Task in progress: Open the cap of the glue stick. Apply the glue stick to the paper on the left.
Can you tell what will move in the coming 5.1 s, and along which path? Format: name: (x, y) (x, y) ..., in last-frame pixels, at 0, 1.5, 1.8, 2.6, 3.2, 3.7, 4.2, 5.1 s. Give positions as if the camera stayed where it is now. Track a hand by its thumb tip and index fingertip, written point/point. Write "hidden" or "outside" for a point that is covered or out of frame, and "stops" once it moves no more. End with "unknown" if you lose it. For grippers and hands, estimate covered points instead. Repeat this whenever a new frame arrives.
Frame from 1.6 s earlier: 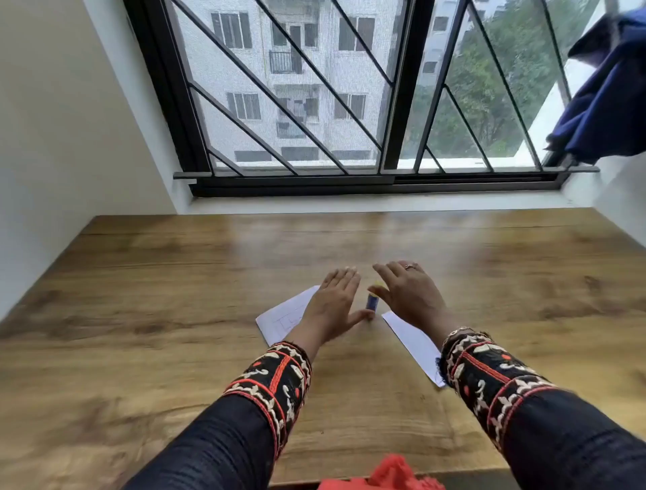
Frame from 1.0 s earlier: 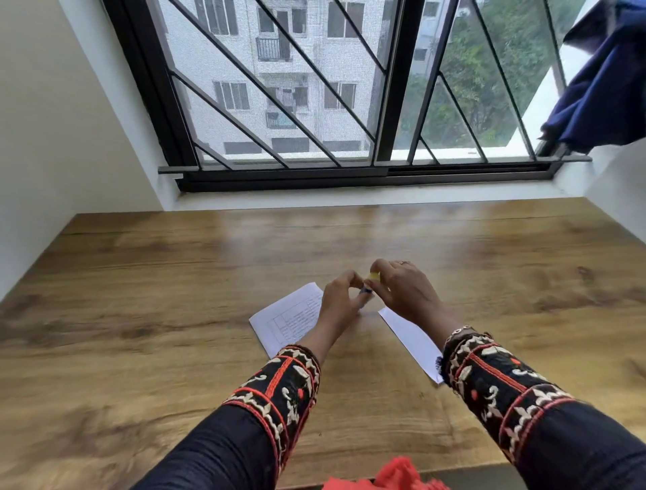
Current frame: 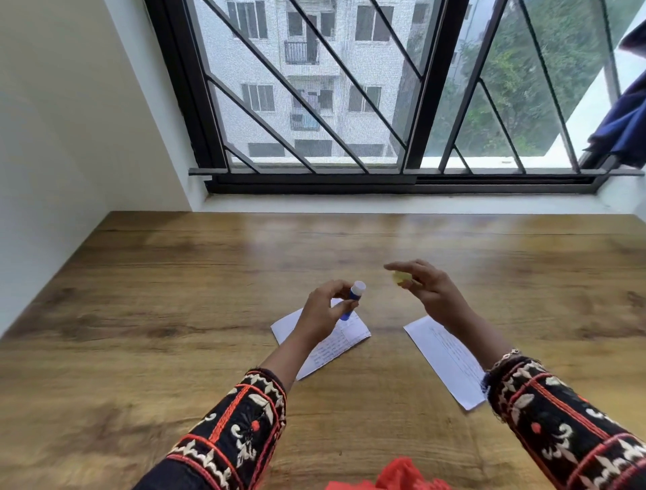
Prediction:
blue glue stick: (352, 300) (354, 282) (362, 284) (375, 286) (375, 280) (367, 278) (372, 283) (365, 282)
yellow glue stick cap: (402, 277) hidden hidden hidden hidden hidden hidden (386, 296)
left hand: (354, 302)/(358, 295) (362, 282)/(348, 282) (369, 283)/(358, 282) (376, 288)/(375, 284) (374, 284)/(375, 279) (369, 282)/(369, 276) (375, 286)/(373, 281) (367, 284)/(364, 274)
right hand: (401, 283)/(386, 267) (355, 304)/(359, 288) (374, 291)/(363, 287) (377, 285)/(369, 294) (381, 291)/(372, 284) (374, 290)/(368, 282) (379, 278)/(366, 290) (372, 289)/(360, 293)

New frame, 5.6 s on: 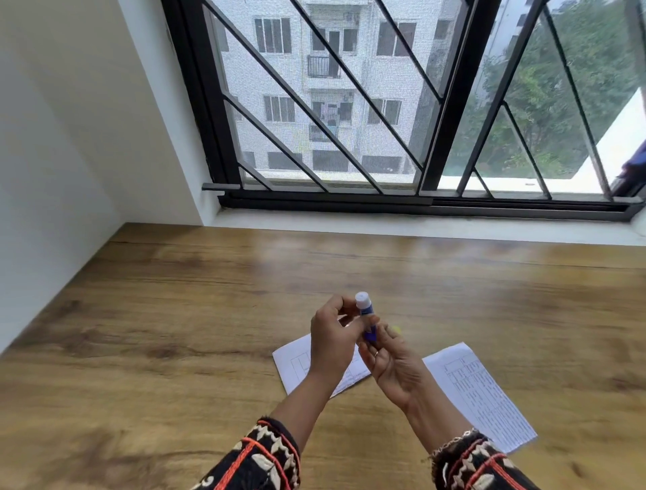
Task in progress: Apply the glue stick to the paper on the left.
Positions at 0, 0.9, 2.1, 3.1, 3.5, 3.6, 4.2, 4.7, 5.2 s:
blue glue stick: (367, 316) (351, 308) (278, 337) (306, 328) (325, 321) (330, 317) (347, 308) (357, 318) (370, 338)
left hand: (373, 316)/(364, 308) (340, 362)/(334, 340) (323, 367)/(329, 351) (334, 374)/(331, 346) (329, 370)/(331, 346) (329, 368)/(331, 346) (333, 367)/(332, 347) stops
right hand: (375, 322)/(365, 321) (357, 303)/(352, 304) (280, 340)/(275, 339) (308, 329)/(301, 329) (327, 321)/(319, 321) (331, 319)/(324, 320) (345, 310)/(340, 311) (355, 320)/(352, 321) (367, 341)/(365, 340)

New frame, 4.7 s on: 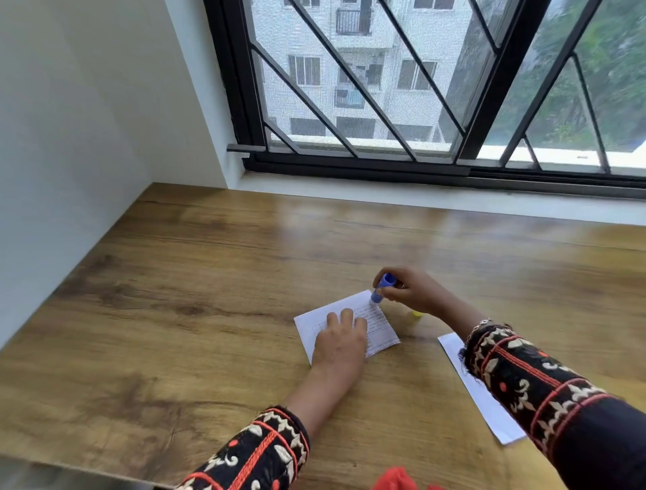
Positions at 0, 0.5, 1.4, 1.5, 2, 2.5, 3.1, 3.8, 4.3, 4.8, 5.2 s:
blue glue stick: (383, 289) (395, 310) (415, 315) (420, 311) (417, 295) (389, 262) (373, 263) (380, 292) (386, 324) (405, 327) (412, 320)
white paper with printed table: (346, 329) (346, 329) (347, 334) (348, 334) (344, 315) (353, 317) (352, 317) (352, 317) (352, 317) (351, 319) (344, 313)
left hand: (356, 335)/(355, 320) (359, 334)/(357, 318) (343, 335)/(363, 321) (336, 342)/(366, 330) (363, 326)/(353, 301) (343, 302)/(349, 299) (342, 306)/(351, 296) (345, 304)/(352, 294) (344, 303)/(352, 293) (344, 315)/(363, 306) (345, 324)/(349, 304)
right hand: (380, 291)/(377, 292) (392, 312)/(390, 312) (413, 312)/(409, 315) (419, 309)/(414, 311) (416, 288)/(412, 293) (382, 258)/(384, 262) (366, 261)/(373, 263) (374, 292)/(381, 295) (380, 324)/(384, 325) (402, 322)/(398, 325) (409, 314)/(403, 319)

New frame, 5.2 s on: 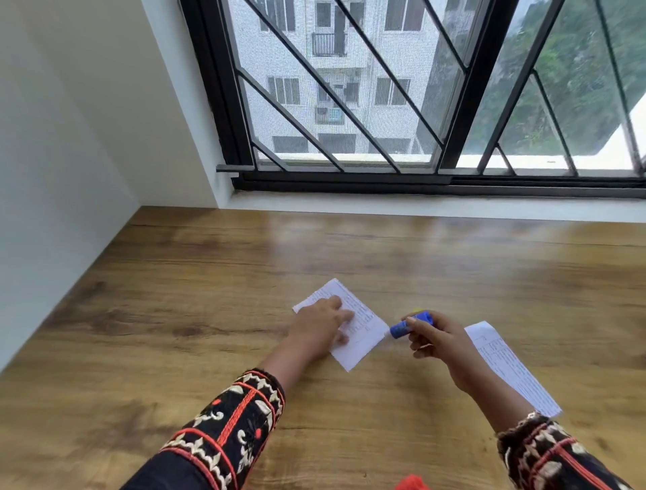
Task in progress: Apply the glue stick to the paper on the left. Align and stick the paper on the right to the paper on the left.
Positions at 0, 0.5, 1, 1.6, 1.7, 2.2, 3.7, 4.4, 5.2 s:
blue glue stick: (409, 325) (388, 290) (381, 284) (380, 302) (381, 307) (387, 327) (465, 285) (457, 290) (456, 291)
left hand: (344, 334)/(346, 314) (342, 319)/(338, 306) (338, 315)/(337, 308) (341, 318)/(339, 307) (341, 318)/(338, 307) (344, 319)/(338, 305) stops
right hand: (405, 319)/(400, 325) (383, 286)/(385, 291) (374, 280)/(382, 287) (373, 301)/(379, 305) (374, 307)/(379, 310) (379, 327)/(384, 331) (454, 302)/(461, 284) (449, 308)/(456, 291) (499, 365)/(507, 340)

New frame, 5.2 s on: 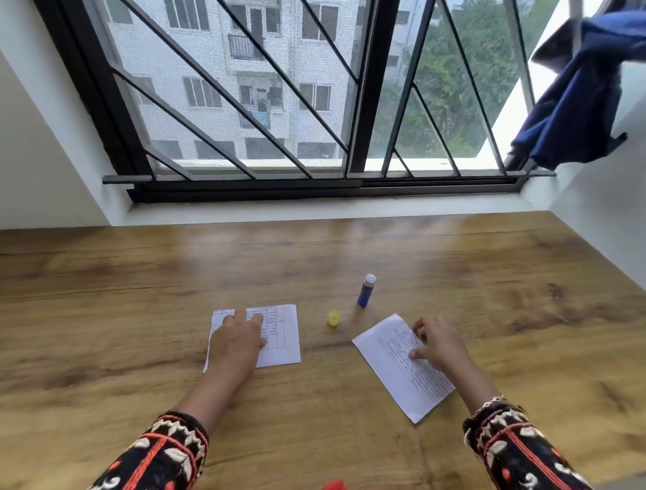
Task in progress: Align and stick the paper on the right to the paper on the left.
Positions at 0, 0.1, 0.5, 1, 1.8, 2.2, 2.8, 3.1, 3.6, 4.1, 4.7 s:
white paper with printed table: (256, 336) (256, 336) (256, 336) (256, 336) (256, 336) (234, 337) (246, 321) (256, 301) (254, 289) (252, 285) (262, 280)
white paper with dense text: (405, 367) (404, 366) (401, 362) (247, 312) (240, 338) (247, 341) (242, 342) (230, 335) (238, 309) (233, 303) (228, 314)
left hand: (262, 328)/(256, 315) (263, 328)/(257, 315) (263, 332)/(254, 320) (265, 288)/(286, 308) (212, 319)/(201, 320) (225, 327)/(215, 306) (224, 321)/(217, 307) (229, 317)/(219, 306) (228, 320)/(221, 307) (226, 317)/(217, 301) (231, 317)/(224, 301)
right hand: (409, 352)/(415, 328) (409, 353)/(415, 326) (415, 349)/(421, 340) (307, 341)/(297, 337) (314, 325)/(305, 323) (316, 329)/(307, 328) (311, 316)/(309, 319) (299, 304)/(299, 304) (299, 281)/(307, 272) (299, 279)/(304, 276) (302, 301)/(295, 289)

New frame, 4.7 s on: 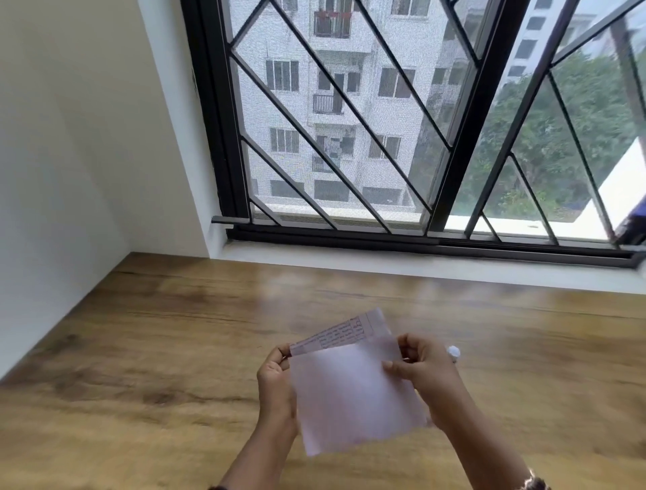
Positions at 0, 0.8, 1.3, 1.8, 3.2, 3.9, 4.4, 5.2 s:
white paper with printed table: (341, 334) (365, 375) (367, 377) (368, 374) (378, 302) (380, 309) stops
white paper with dense text: (354, 394) (367, 378) (367, 379) (370, 374) (380, 301) (379, 307) stops
left hand: (308, 367)/(306, 351) (317, 367)/(315, 351) (317, 369)/(314, 351) (319, 358)/(301, 345) (314, 261)/(314, 267) (313, 267)/(314, 272) (312, 270)/(313, 269) (313, 272)/(314, 269)
right hand: (382, 366)/(377, 353) (397, 339)/(400, 329) (398, 342)/(401, 338) (399, 341)/(407, 339) (420, 275)/(426, 272) (420, 280)/(426, 279) stops

